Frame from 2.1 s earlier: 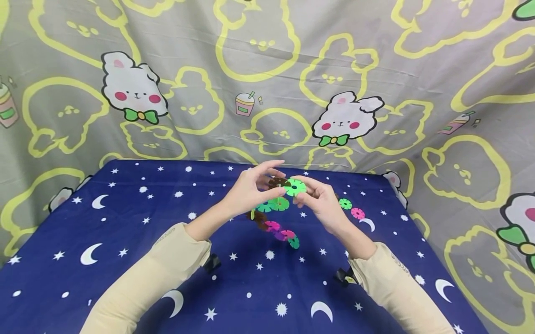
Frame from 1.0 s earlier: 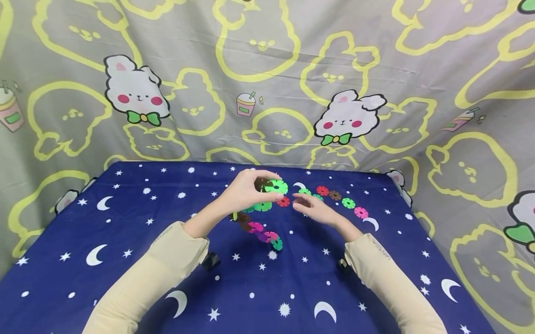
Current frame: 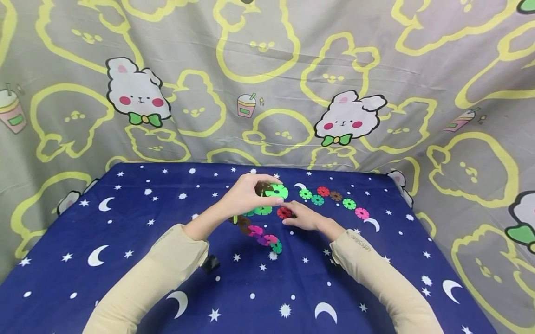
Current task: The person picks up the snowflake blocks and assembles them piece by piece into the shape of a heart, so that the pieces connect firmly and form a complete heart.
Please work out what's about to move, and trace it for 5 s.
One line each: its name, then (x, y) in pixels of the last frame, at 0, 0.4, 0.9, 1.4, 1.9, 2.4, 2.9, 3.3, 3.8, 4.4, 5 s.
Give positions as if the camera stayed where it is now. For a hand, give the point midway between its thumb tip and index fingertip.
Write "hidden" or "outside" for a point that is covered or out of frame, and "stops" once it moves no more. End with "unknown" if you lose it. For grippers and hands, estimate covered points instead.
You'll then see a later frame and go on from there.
red snowflake block: (284, 212) (283, 220) (287, 224) (293, 217) (292, 196) (295, 194) (295, 193) (298, 190) (297, 186) (291, 187) (282, 184)
left hand: (283, 194) (281, 195) (283, 195) (284, 195) (280, 192) (285, 193) (288, 192) (286, 177) (285, 177) (289, 180) (281, 178)
right hand: (282, 215) (281, 224) (285, 227) (292, 213) (299, 193) (300, 192) (301, 192) (301, 188) (299, 186) (294, 187) (317, 186)

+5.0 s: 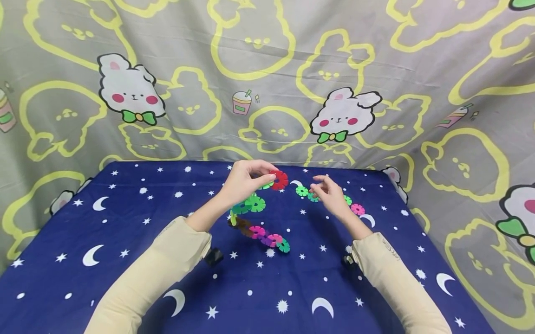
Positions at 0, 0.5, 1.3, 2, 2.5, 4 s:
teal snowflake block: (313, 196) (313, 196) (307, 215) (291, 187) stops
right hand: (313, 183) (311, 199) (306, 220) (293, 188) (289, 183) (288, 184)

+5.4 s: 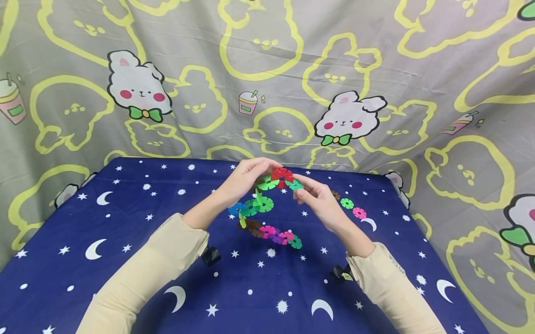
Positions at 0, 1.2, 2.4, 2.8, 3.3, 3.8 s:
red snowflake block: (282, 176) (279, 177) (263, 181) (261, 184) stops
teal snowflake block: (294, 185) (292, 182) (279, 185) (276, 189) stops
pink snowflake block: (359, 212) (359, 212) hidden (359, 212) (358, 214) (339, 205)
left hand: (276, 165) (274, 172) (281, 187) (277, 192) stops
right hand: (293, 181) (291, 180) (324, 196) (357, 211) (364, 216) (343, 208)

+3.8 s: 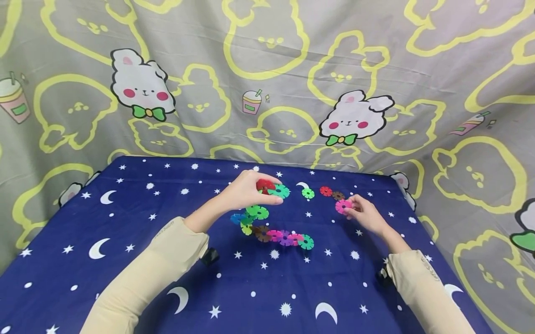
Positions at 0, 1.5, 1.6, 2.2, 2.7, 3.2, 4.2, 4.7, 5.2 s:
multicolored snowflake block chain: (257, 216) (264, 220) (264, 221) (275, 221) (274, 221) (277, 219) (270, 219) (259, 217) (251, 218)
red snowflake block: (265, 186) (273, 191) (274, 192) (284, 193) (283, 192) (278, 185) hidden hidden hidden
teal snowflake block: (281, 192) (287, 198) (288, 198) (298, 198) (297, 198) (293, 188) (279, 191) (271, 192) (263, 194)
pink snowflake block: (344, 207) (306, 200) (305, 200) (314, 201) (313, 197) (310, 189) (300, 191) (285, 186) (277, 188)
left hand: (282, 194) (291, 200) (292, 201) (303, 201) (301, 201) (298, 191) (303, 184) (286, 182) (279, 184)
right hand: (348, 209) (309, 200) (308, 200) (317, 199) (312, 198) (313, 186) (303, 194) (324, 189) (355, 200)

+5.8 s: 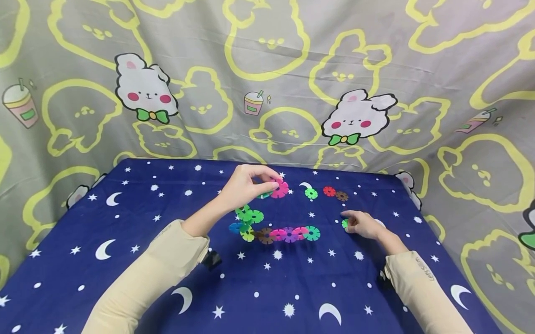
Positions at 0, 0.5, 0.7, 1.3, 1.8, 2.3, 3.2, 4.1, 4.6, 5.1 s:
multicolored snowflake block chain: (254, 219) (256, 219) (255, 219) (256, 219) (259, 220) (260, 219) (256, 219) (260, 212) (266, 204) (263, 206)
light green snowflake block: (346, 224) (354, 226) (355, 229) (320, 198) (307, 194) (302, 194) (296, 196) (300, 193) (294, 195) (287, 198)
left hand: (280, 184) (281, 183) (281, 183) (283, 184) (291, 190) (290, 188) (287, 191) (288, 190) (290, 183) (292, 190)
right hand: (346, 224) (354, 230) (355, 228) (321, 193) (306, 186) (302, 186) (294, 197) (303, 189) (300, 192) (293, 197)

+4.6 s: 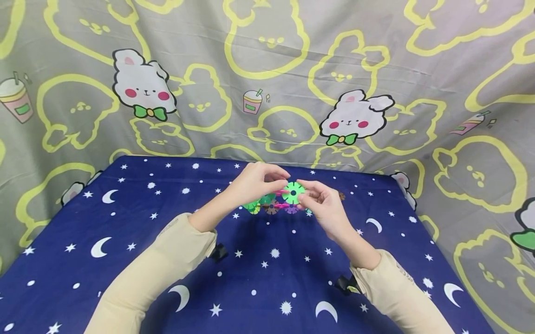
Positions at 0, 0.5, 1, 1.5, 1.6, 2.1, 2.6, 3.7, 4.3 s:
light green snowflake block: (293, 193) (286, 196) (284, 194) (280, 192) (278, 192) (276, 194) (276, 193) (280, 195) (283, 198)
brown snowflake block: (341, 196) (341, 196) (341, 196) (341, 196) (338, 196) (338, 202) (324, 221) (302, 190) (295, 191)
right hand: (299, 190) (291, 196) (315, 183) (342, 195) (341, 197) (334, 204) (326, 224) (308, 189) (299, 194)

